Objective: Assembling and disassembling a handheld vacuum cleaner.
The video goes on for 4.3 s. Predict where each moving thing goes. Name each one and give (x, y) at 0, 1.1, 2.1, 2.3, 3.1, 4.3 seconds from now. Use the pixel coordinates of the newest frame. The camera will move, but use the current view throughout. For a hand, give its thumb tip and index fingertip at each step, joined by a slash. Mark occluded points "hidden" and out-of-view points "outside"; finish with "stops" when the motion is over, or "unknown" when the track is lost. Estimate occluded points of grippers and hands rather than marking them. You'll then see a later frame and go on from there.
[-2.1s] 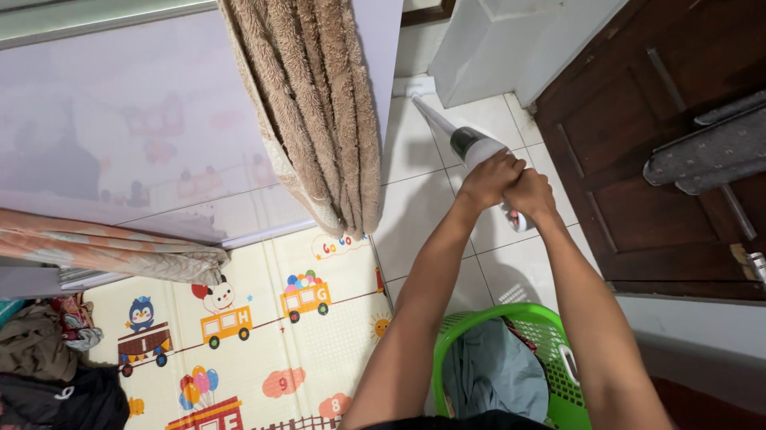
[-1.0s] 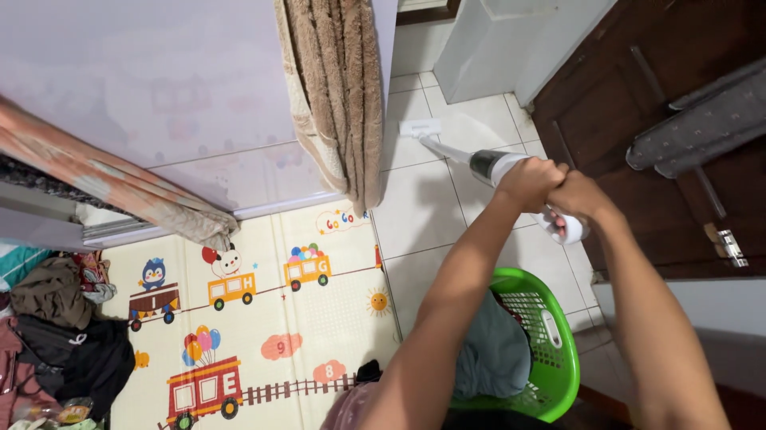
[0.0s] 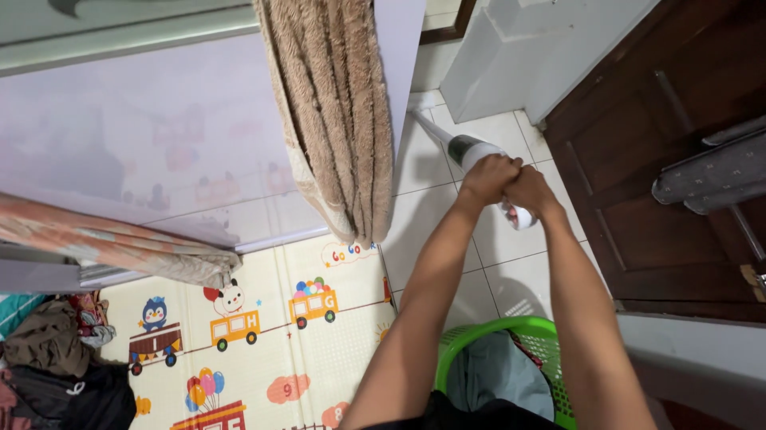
white stick vacuum cleaner: (469, 152) (485, 239) (442, 170) (439, 166) (456, 199) (483, 293)
left hand: (503, 188)/(514, 168) (525, 269)/(542, 253) (476, 205)/(489, 192) (474, 203)/(484, 188) (493, 237)/(507, 222) (528, 331)/(548, 320)
right hand: (509, 189)/(508, 190) (538, 278)/(539, 279) (488, 213)/(486, 219) (484, 211)/(481, 215) (499, 242)/(500, 252) (535, 345)/(535, 353)

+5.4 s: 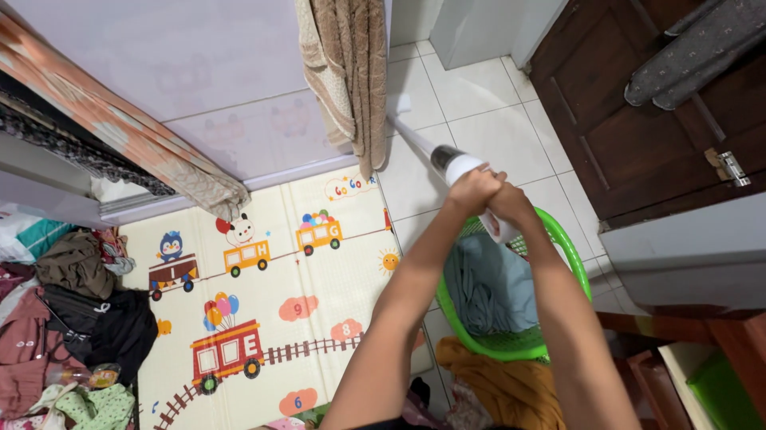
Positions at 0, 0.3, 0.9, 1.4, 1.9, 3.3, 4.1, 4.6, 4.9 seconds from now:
white stick vacuum cleaner: (452, 162) (448, 162) (494, 192) (460, 169) (484, 193) (466, 211) (486, 239) (487, 266) (480, 253)
left hand: (486, 198)/(500, 181) (474, 198)/(490, 179) (562, 224)/(572, 211) (495, 201)/(504, 187) (539, 219)/(549, 198) (509, 250)/(522, 226) (529, 266)/(553, 250) (552, 294)/(565, 287) (539, 282)/(551, 273)
right hand: (482, 196)/(490, 192) (475, 196)/(481, 193) (560, 225)/(560, 227) (487, 205)/(492, 202) (538, 222)/(544, 231) (509, 244)/(515, 245) (546, 271)/(552, 280) (575, 295)/(582, 308) (560, 285)/(567, 297)

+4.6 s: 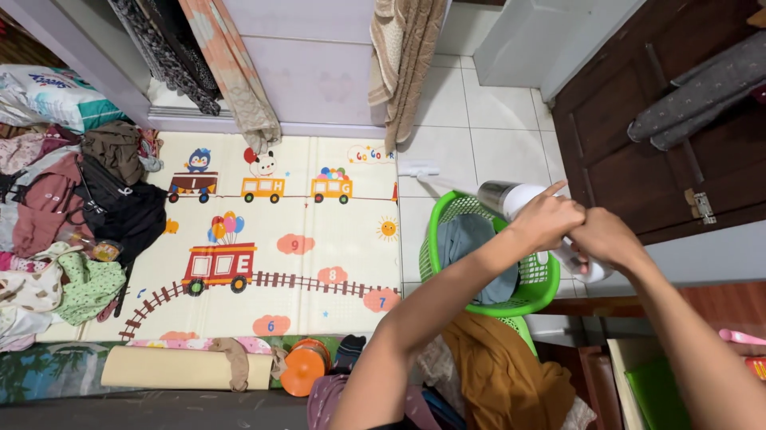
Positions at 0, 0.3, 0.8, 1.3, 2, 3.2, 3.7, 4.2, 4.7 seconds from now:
white stick vacuum cleaner: (505, 198) (501, 188) (490, 186) (488, 158) (510, 154) (415, 148) (421, 83) (423, 53) (446, 50)
left hand: (555, 226)/(568, 221) (546, 217)/(558, 209) (526, 220)/(540, 208) (520, 193)/(539, 171) (556, 185)/(580, 167) (408, 184)/(427, 175) (412, 117)/(439, 110) (424, 64)/(419, 91) (454, 59)/(447, 81)
right hand: (574, 233)/(577, 248) (563, 224)/(566, 238) (531, 222)/(536, 232) (518, 196)/(526, 183) (566, 192)/(567, 198) (402, 196)/(409, 203) (415, 106)/(437, 117) (416, 64)/(418, 84) (429, 70)/(437, 81)

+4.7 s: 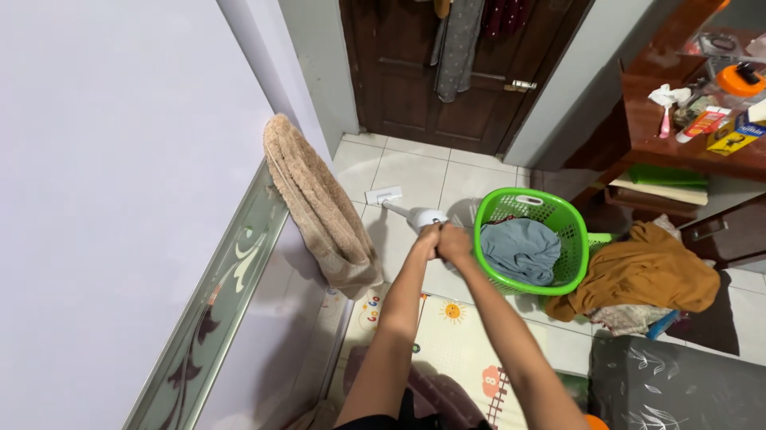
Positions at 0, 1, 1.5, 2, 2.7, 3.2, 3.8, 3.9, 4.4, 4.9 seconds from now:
white stick vacuum cleaner: (424, 220) (389, 174) (387, 160) (381, 156) (407, 212) (406, 218) (395, 163) (393, 158) (401, 175) (427, 225)
left hand: (442, 218)/(450, 227) (405, 178)/(410, 185) (396, 164)/(402, 172) (390, 160)/(396, 168) (420, 213)/(428, 225) (424, 221)/(431, 232) (408, 164)/(415, 174) (406, 159)/(412, 169) (415, 171)/(421, 182) (447, 232)/(454, 244)
right hand: (440, 238)/(445, 234) (395, 198)/(402, 190) (390, 180)/(399, 174) (385, 180)/(394, 170) (416, 234)/(422, 226) (418, 239)/(425, 230) (404, 187)/(410, 177) (402, 181)/(409, 171) (411, 202)/(418, 188) (440, 254)/(444, 236)

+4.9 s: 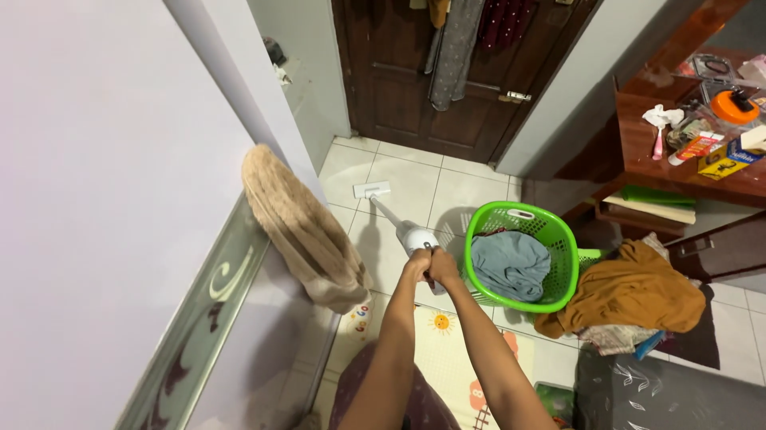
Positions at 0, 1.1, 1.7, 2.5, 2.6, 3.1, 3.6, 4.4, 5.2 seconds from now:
white stick vacuum cleaner: (414, 236) (433, 319) (413, 245) (407, 178) (408, 175) (427, 226) (454, 289) (441, 206) (437, 168)
left hand: (434, 245)/(440, 257) (453, 329)/(455, 337) (427, 252)/(429, 262) (418, 181)/(419, 194) (417, 180)/(418, 194) (441, 234)/(441, 244) (468, 300)/(468, 308) (453, 208)/(457, 221) (440, 169)/(443, 176)
right hand: (426, 267)/(431, 249) (441, 359)/(457, 340) (411, 283)/(430, 248) (404, 207)/(420, 183) (405, 204)/(421, 181) (426, 260)/(443, 231) (460, 322)/(471, 296) (441, 232)/(454, 209) (436, 181)/(448, 174)

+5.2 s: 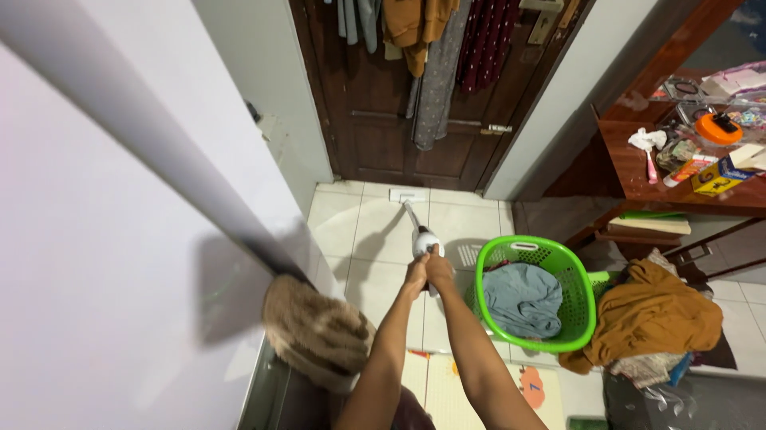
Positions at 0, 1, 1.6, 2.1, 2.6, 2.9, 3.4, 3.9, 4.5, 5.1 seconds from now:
white stick vacuum cleaner: (425, 240) (457, 389) (460, 306) (460, 255) (458, 275) (472, 335) (480, 401) (471, 345) (462, 257) (518, 315)
left hand: (428, 247)/(432, 251) (474, 410)/(486, 423) (475, 320)/(482, 334) (470, 264)/(474, 274) (468, 286)/(471, 296) (485, 355)/(490, 367) (501, 413)/outside (488, 356)/(498, 373) (479, 265)/(476, 274) (515, 331)/(521, 308)
right hand: (425, 253)/(437, 242) (464, 423)/(481, 387) (465, 346)/(483, 311) (460, 281)/(474, 263) (458, 301)/(472, 282) (472, 364)/(488, 342) (488, 415)/(507, 388) (477, 359)/(490, 344) (467, 274)/(474, 270) (538, 340)/(544, 319)

